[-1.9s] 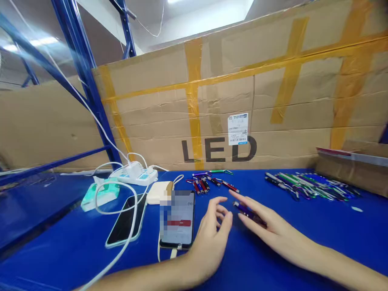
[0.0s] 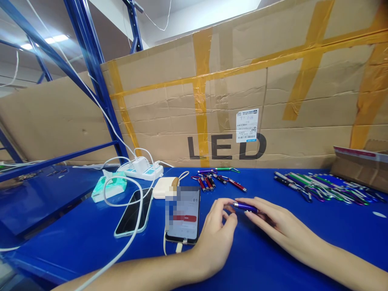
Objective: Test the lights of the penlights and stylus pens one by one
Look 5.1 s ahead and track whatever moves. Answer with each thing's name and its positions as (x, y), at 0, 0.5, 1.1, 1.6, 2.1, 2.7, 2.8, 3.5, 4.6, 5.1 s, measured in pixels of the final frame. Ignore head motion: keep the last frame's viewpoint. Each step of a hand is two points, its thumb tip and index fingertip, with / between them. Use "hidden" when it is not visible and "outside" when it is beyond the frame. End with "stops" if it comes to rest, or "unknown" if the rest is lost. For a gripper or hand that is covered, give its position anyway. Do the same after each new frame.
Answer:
blue penlight: (246, 208) (245, 208) (241, 216) (241, 216) (241, 217) (244, 222) stops
left hand: (233, 212)/(238, 206) (220, 196)/(226, 184) (214, 191)/(227, 180) (219, 197)/(232, 183) (220, 198)/(233, 188) (220, 198)/(233, 188) (220, 199)/(233, 189) (220, 198)/(232, 188) (223, 202)/(239, 192) (226, 203)/(240, 194)
right hand: (246, 214)/(233, 196) (248, 215)/(232, 202) (245, 221)/(230, 212) (245, 219)/(231, 211) (245, 221)/(230, 213) (244, 227)/(230, 220) (244, 227)/(230, 219) (246, 225)/(228, 217) (241, 230)/(229, 220) (242, 228)/(230, 219)

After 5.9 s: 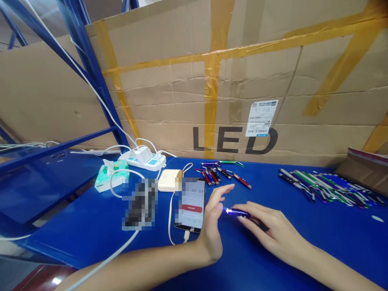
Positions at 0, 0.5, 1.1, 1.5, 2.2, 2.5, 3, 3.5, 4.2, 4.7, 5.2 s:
blue penlight: (238, 213) (244, 216) (241, 220) (243, 219) (249, 198) (273, 181) (276, 172) stops
red penlight: (242, 181) (242, 181) (242, 181) (242, 181) (242, 181) (242, 181) (245, 177) (261, 187) (252, 216) (243, 218) (241, 220)
left hand: (218, 201)/(234, 187) (219, 197)/(233, 187) (230, 201)/(245, 189) (219, 196)/(234, 181) (221, 195)/(232, 184) (224, 196)/(234, 186) (228, 199)/(240, 190) (229, 199)/(242, 192) (245, 204)/(250, 213) (222, 200)/(231, 180) (225, 201)/(234, 183)
right hand: (240, 216)/(229, 209) (245, 220)/(232, 212) (249, 227)/(232, 216) (252, 224)/(235, 216) (260, 203)/(250, 202) (281, 188)/(275, 188) (255, 187)/(246, 174) (262, 186)/(258, 186) (251, 202)/(232, 201) (248, 220)/(231, 213) (245, 222)/(230, 218)

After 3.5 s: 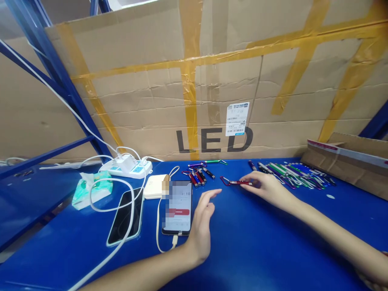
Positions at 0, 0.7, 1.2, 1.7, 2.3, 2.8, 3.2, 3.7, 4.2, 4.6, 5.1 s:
red penlight: (241, 183) (234, 210) (227, 213) (224, 215) (224, 218) (226, 217) (225, 214) (227, 221) (225, 224) (232, 198) (328, 135)
left hand: (211, 200)/(223, 191) (226, 201)/(231, 209) (203, 202)/(212, 181) (206, 203)/(214, 184) (204, 202)/(212, 183) (205, 202)/(214, 183) (206, 203)/(215, 184) stops
right hand: (241, 182)/(239, 182) (230, 200)/(215, 201) (228, 217)/(214, 212) (226, 218)/(214, 217) (225, 219)/(214, 222) (224, 219)/(215, 219) (223, 222)/(216, 217) (223, 223)/(215, 224) (223, 228)/(215, 227) (232, 191)/(226, 197) (339, 135)/(327, 133)

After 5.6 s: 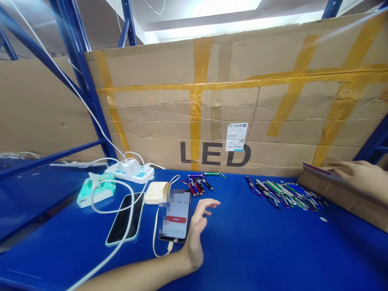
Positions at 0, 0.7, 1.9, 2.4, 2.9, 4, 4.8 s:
black penlight: (207, 185) (216, 185) (226, 217) (226, 225) (225, 227) (226, 234) (225, 234)
left hand: (203, 213)/(219, 206) (208, 219)/(218, 218) (200, 208)/(210, 198) (205, 213)/(214, 200) (205, 212)/(216, 200) stops

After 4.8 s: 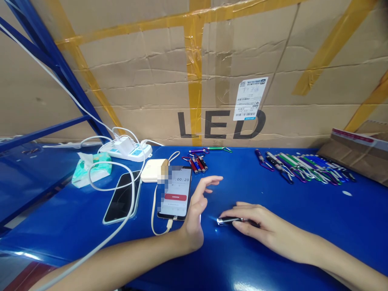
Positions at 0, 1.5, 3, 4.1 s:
black penlight: (230, 220) (229, 216) (267, 165) hidden
green penlight: (216, 148) (216, 148) (216, 148) (231, 177)
left hand: (206, 194)/(222, 181) (206, 195)/(225, 182) (211, 198)/(229, 186) (217, 194)/(216, 180)
right hand: (230, 221)/(216, 219) (231, 217)/(215, 214) (262, 168)/(258, 163) (231, 175)/(229, 177)

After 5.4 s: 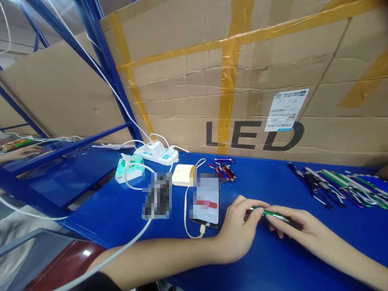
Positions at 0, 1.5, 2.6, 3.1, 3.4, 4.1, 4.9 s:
green penlight: (269, 213) (283, 216) (294, 218) (293, 225) (286, 221) (281, 222) (280, 220)
black phone in mint case: (158, 196) (158, 196) (149, 187) (147, 188) (149, 185) stops
left hand: (259, 207)/(272, 207) (274, 223)/(267, 197) (153, 193)/(136, 187) (155, 192)/(134, 187) (183, 273)/(177, 242) (253, 207)/(261, 193) (243, 198)/(266, 192)
right hand: (265, 219)/(259, 221) (270, 214)/(256, 207) (276, 213)/(262, 207) (274, 218)/(260, 211) (271, 217)/(254, 207) (269, 221)/(250, 213) (269, 224)/(252, 216)

